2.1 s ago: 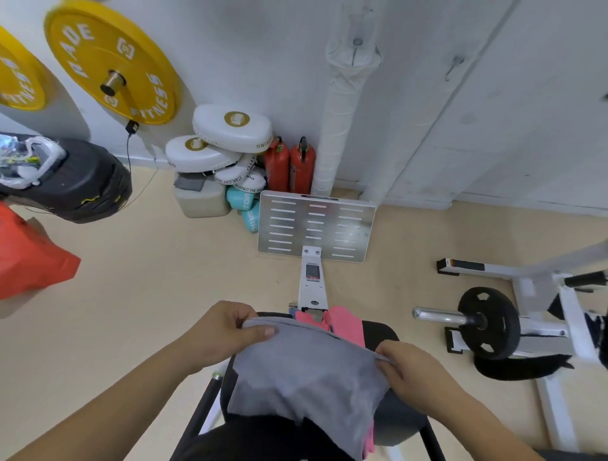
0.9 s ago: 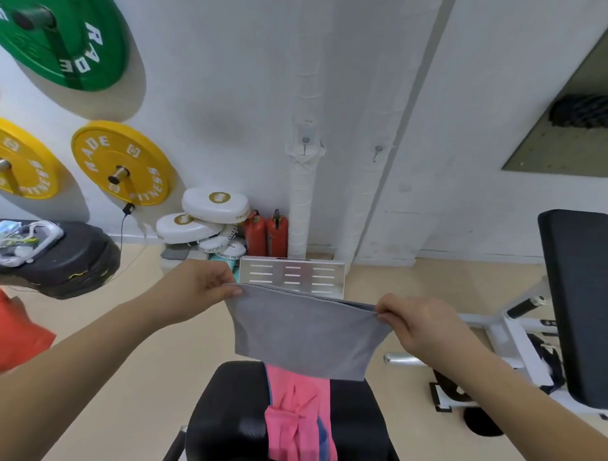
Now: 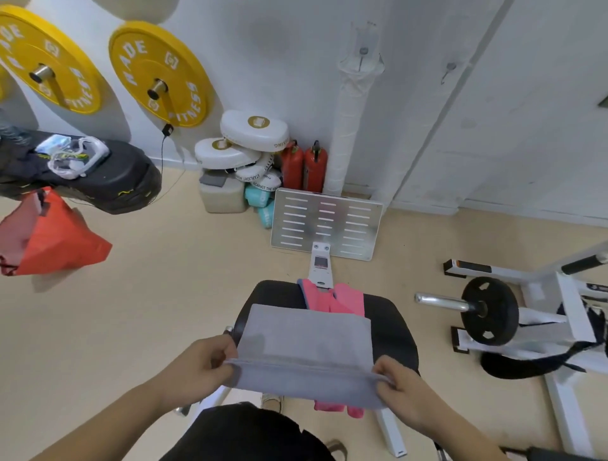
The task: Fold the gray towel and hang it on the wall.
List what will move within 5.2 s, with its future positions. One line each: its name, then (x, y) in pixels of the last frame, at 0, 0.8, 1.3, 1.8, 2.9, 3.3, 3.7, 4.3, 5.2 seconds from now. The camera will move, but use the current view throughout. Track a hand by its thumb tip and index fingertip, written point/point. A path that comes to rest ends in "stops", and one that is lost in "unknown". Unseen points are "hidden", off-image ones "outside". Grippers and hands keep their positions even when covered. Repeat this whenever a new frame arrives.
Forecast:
gray towel: (306, 356) (309, 341) (304, 325) (258, 319) (266, 318) (289, 319) (293, 323) (294, 366) outside
left hand: (228, 372)/(228, 372) (254, 316)/(258, 309) (249, 301)/(252, 303) (227, 287)/(225, 294) (256, 322)/(246, 314) (287, 310)/(288, 303) (301, 324)/(281, 310) (280, 382)/(295, 345) outside
right hand: (381, 387)/(381, 391) (360, 323)/(361, 320) (359, 320)/(366, 323) (299, 311)/(294, 303) (269, 337)/(276, 305) (302, 327)/(297, 307) (316, 350)/(299, 325) (296, 387)/(299, 337) (3, 195)/(9, 177)

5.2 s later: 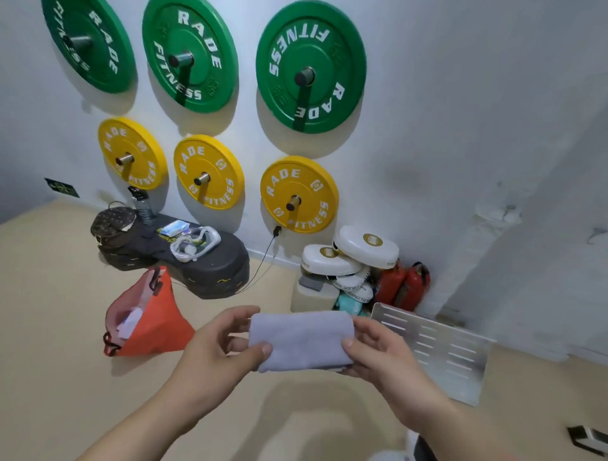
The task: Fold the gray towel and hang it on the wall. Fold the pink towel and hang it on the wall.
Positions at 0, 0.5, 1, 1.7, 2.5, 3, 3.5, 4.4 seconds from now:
gray towel: (301, 340) (369, 221) (477, 136) outside outside outside outside outside
left hand: (266, 351)/(262, 316) (343, 207)/(347, 193) (455, 127)/(462, 113) outside outside outside (600, 53)/outside (476, 305)/(492, 306)
right hand: (344, 343)/(339, 322) (402, 220)/(402, 205) (510, 130)/(510, 124) outside outside outside outside (537, 330)/(528, 332)

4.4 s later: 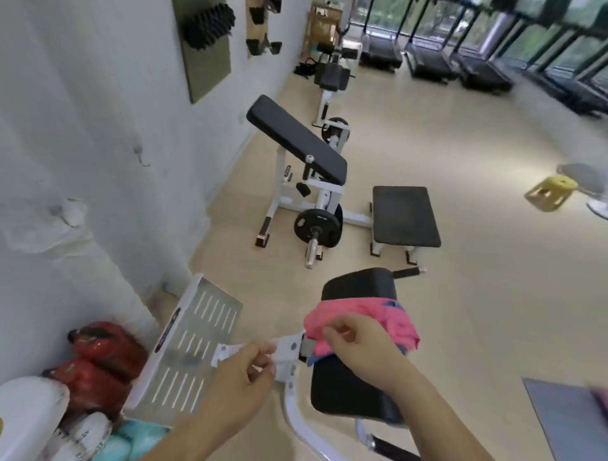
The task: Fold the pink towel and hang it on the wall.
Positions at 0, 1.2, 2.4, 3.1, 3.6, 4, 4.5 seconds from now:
pink towel: (366, 318) (410, 314) outside (581, 279) (574, 312) (572, 356) (534, 349)
left hand: (270, 370)/(278, 355) (404, 335)/(399, 340) outside (597, 307)/(569, 295) (561, 392)/(566, 402) (591, 440)/(589, 448) (540, 432)/(546, 435)
right hand: (328, 332)/(324, 338) (447, 327)/(442, 327) outside (529, 191)/(539, 202) (525, 267)/(531, 269) (515, 301)/(526, 310) (493, 304)/(501, 308)

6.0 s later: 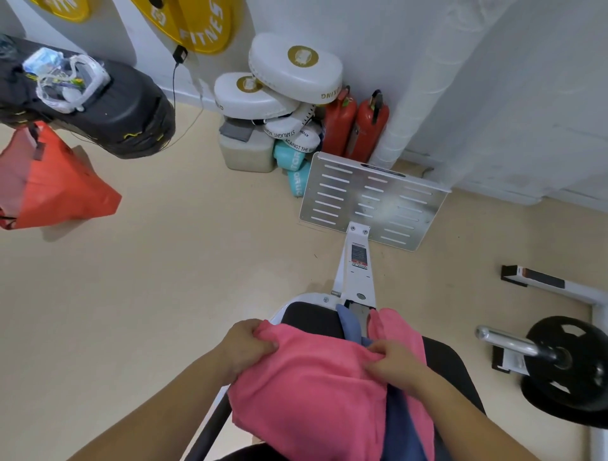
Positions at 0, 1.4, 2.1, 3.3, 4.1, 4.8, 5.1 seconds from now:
pink towel: (312, 390) outside (392, 383) outside (319, 428) (294, 422) (311, 422)
left hand: (275, 345)/(273, 334) (288, 405)/(302, 428) (272, 384)/(290, 368) (250, 412)/(250, 428) (255, 400)/(249, 397) (256, 390)/(250, 388) (341, 411)/(335, 405)
right hand: (369, 362)/(364, 363) outside outside outside (368, 415)/(372, 414) (358, 409)/(351, 399) (360, 444)/(350, 415)

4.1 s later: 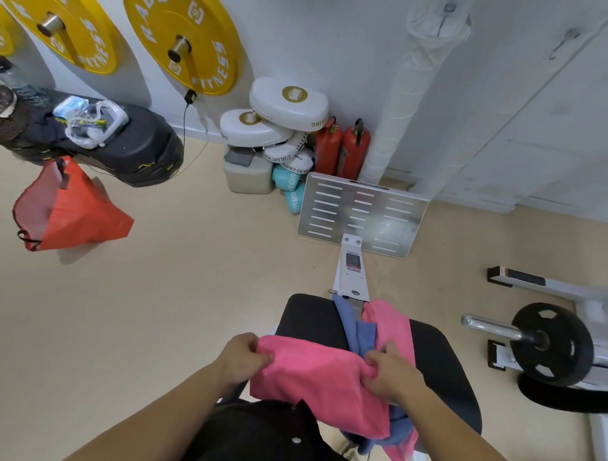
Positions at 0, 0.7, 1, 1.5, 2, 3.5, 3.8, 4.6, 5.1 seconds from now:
pink towel: (321, 382) (300, 372) (316, 375) (309, 368) (322, 369) outside outside outside outside
left hand: (267, 360)/(261, 359) (268, 338)/(264, 337) (338, 358)/(332, 356) (290, 363)/(280, 351) (322, 348)/(320, 343) outside (15, 447)/(43, 374) outside outside
right hand: (362, 371)/(366, 371) (353, 362)/(346, 354) (355, 389)/(346, 366) (313, 386)/(324, 345) (328, 376)/(321, 355) outside (200, 409)/(199, 364) outside outside

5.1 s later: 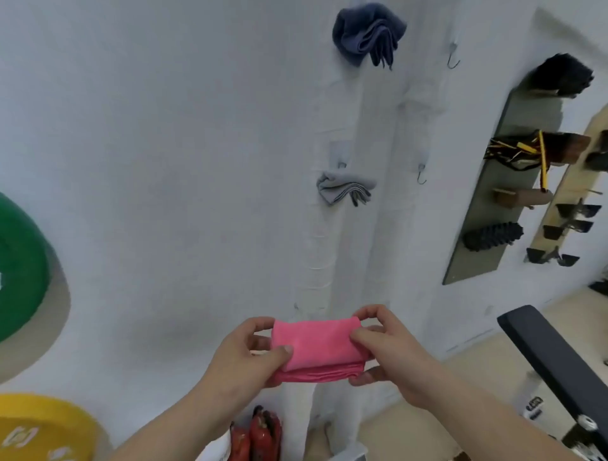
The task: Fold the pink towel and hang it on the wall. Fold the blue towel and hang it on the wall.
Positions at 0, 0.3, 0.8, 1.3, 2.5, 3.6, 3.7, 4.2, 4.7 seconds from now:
pink towel: (318, 349) (347, 263) (429, 183) (432, 164) (433, 173) (416, 203) (416, 203) hidden hidden
left hand: (288, 349)/(280, 324) (327, 279)/(326, 251) (415, 200)/(408, 184) (416, 172)/(412, 163) (429, 190)/(425, 172) (368, 367)/(381, 352) (355, 402)/(367, 385) outside unknown
right hand: (353, 338)/(351, 325) (383, 291)/(382, 279) (450, 196)/(452, 189) (431, 166)/(430, 162) (437, 175)/(426, 180) (417, 367)/(412, 363) (406, 403)/(402, 398) outside unknown

